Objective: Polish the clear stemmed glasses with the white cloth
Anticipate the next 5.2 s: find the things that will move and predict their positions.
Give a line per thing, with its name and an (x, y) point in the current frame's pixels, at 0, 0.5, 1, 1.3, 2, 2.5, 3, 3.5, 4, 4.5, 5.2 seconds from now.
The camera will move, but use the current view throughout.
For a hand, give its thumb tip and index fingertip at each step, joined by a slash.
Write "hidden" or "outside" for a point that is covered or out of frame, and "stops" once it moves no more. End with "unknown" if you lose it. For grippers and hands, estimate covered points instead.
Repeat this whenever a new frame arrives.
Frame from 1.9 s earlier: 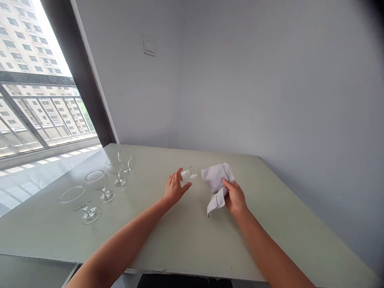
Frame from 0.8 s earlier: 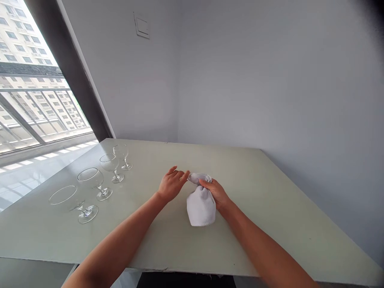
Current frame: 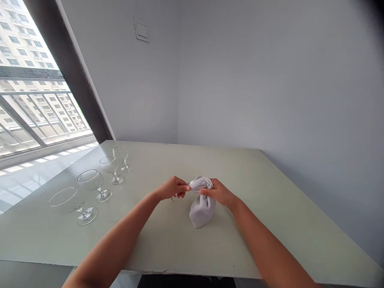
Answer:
white cloth: (202, 205) (198, 204) (194, 204) (201, 214) (202, 176) (199, 175) (211, 197) (217, 185) (190, 194) (198, 193) (194, 202)
small clear stemmed glass: (192, 186) (192, 181) (190, 182) (188, 189) (188, 184) (188, 176) (196, 181) (197, 176) (196, 175) (204, 167) (185, 174)
left hand: (190, 187)/(187, 194) (189, 184)/(189, 181) (189, 185)/(188, 180) (188, 192)/(179, 194) (187, 182)/(194, 193) (190, 181)/(192, 187) (195, 191)/(195, 190) (194, 187)/(196, 190) (194, 189)/(196, 182) (190, 181)/(192, 177) (195, 181)/(191, 173)
right hand: (201, 193)/(196, 188) (201, 182)/(197, 181) (199, 182)/(196, 183) (199, 203)/(195, 201) (207, 178)/(196, 171) (199, 185)/(193, 174) (199, 174)/(203, 183) (214, 163)/(201, 166) (192, 183)/(191, 190) (203, 173)/(199, 182) (189, 187)/(191, 191)

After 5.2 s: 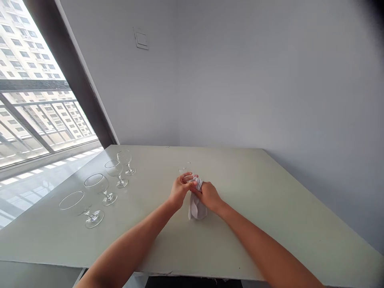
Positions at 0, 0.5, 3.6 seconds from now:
white cloth: (197, 203) (210, 206) (185, 216)
small clear stemmed glass: (187, 176) (190, 177) (184, 168)
left hand: (197, 182)/(193, 174) (196, 180)/(190, 175) (189, 179)/(178, 165)
right hand: (192, 188)/(194, 192) (197, 190)/(194, 191) (186, 178)/(187, 181)

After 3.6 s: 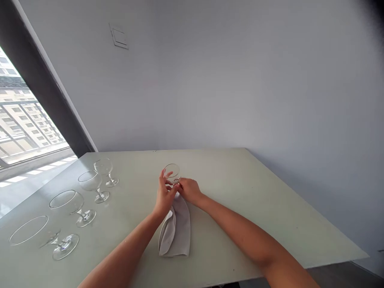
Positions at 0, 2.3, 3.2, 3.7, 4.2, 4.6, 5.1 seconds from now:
white cloth: (176, 228) (176, 228) (185, 191) (182, 198) (179, 201) (187, 189) (192, 201)
small clear stemmed glass: (172, 176) (245, 154) stops
small clear stemmed glass: (107, 171) hidden (168, 174) (171, 178) (173, 178) (179, 177) (179, 193)
right hand: (175, 184)/(176, 187) (184, 192)/(186, 198) (187, 172)/(186, 172) (179, 183)/(175, 184) (181, 187)/(179, 184) (187, 181)/(186, 181) (194, 196)/(192, 195)

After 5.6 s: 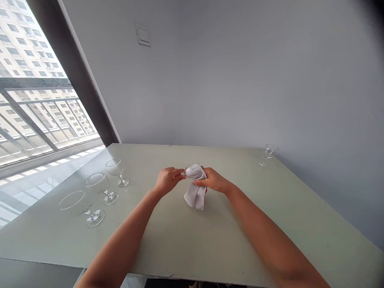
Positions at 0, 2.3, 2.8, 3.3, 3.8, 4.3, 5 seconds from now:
white cloth: (195, 189) (208, 182) (193, 181) (191, 185) (190, 190) (191, 197) (193, 193)
small clear stemmed glass: (188, 174) (196, 173) (201, 164) (182, 172) (176, 171) stops
left hand: (184, 176)/(184, 177) (194, 181)/(194, 173) (195, 181)/(196, 175) (184, 175)/(190, 165) (185, 170)/(176, 165) (184, 170)/(177, 163) (190, 177)/(179, 163)
right hand: (195, 183)/(193, 180) (203, 166)/(193, 171) (196, 171)/(194, 175) unknown

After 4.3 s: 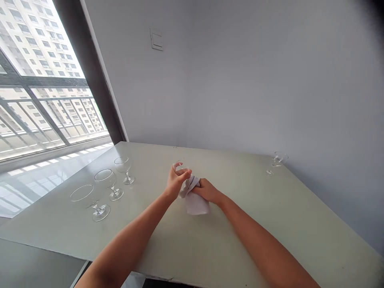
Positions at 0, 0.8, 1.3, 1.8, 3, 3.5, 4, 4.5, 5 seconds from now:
white cloth: (196, 199) (197, 196) (190, 192) (189, 200) (195, 199) (195, 199) (195, 191) (206, 188) (211, 188)
small clear stemmed glass: (181, 173) (184, 171) (173, 170) (169, 166) (262, 159) stops
round clear stemmed glass: (125, 170) (125, 170) (125, 170) (125, 170) (125, 170) (125, 170) (125, 170) (125, 170) (149, 170)
left hand: (190, 171)/(183, 165) (197, 179)/(185, 165) (176, 165)/(174, 167) (171, 159)/(170, 160) (200, 190)/(199, 180) (189, 174)/(189, 174) (169, 170)/(167, 168) (153, 177)/(145, 174) unknown
right hand: (190, 190)/(191, 194) (193, 181)/(193, 184) (185, 193)/(185, 189) (196, 208)/(202, 202) (253, 165)/(255, 165) (225, 179)/(225, 181) (204, 186)/(199, 183) (196, 197)/(197, 195) (202, 195)/(203, 195)

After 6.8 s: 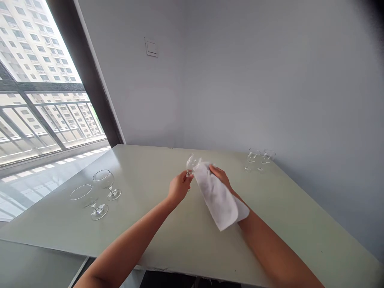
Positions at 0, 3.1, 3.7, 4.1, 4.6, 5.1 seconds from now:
white cloth: (218, 198) hidden (189, 192) (196, 196) (201, 186) (194, 181)
round clear stemmed glass: (192, 167) (195, 174) (182, 172) stops
left hand: (192, 176)/(193, 179) (195, 186)/(197, 182) (189, 179)/(183, 173) (190, 181)/(185, 172) (184, 180)/(180, 170) (185, 180)/(182, 168)

